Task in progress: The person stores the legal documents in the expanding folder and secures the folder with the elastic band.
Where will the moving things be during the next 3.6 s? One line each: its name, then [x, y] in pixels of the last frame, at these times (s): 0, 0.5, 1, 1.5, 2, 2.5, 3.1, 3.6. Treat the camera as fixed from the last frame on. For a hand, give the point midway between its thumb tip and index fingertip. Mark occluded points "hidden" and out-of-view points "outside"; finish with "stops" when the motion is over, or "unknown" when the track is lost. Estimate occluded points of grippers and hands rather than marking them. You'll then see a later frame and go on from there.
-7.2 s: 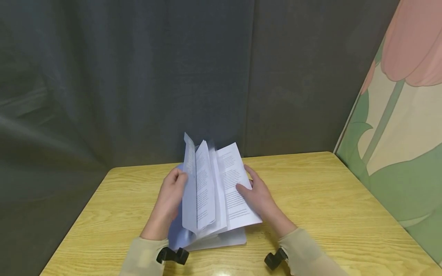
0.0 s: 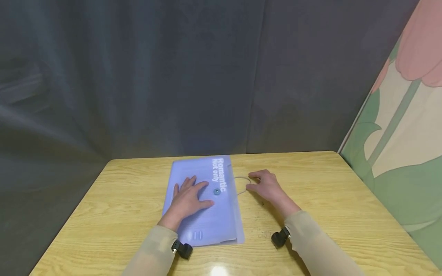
right hand: [253, 181] [251, 180] [253, 184] [250, 182] [245, 177] [237, 179] [226, 185] [222, 189]

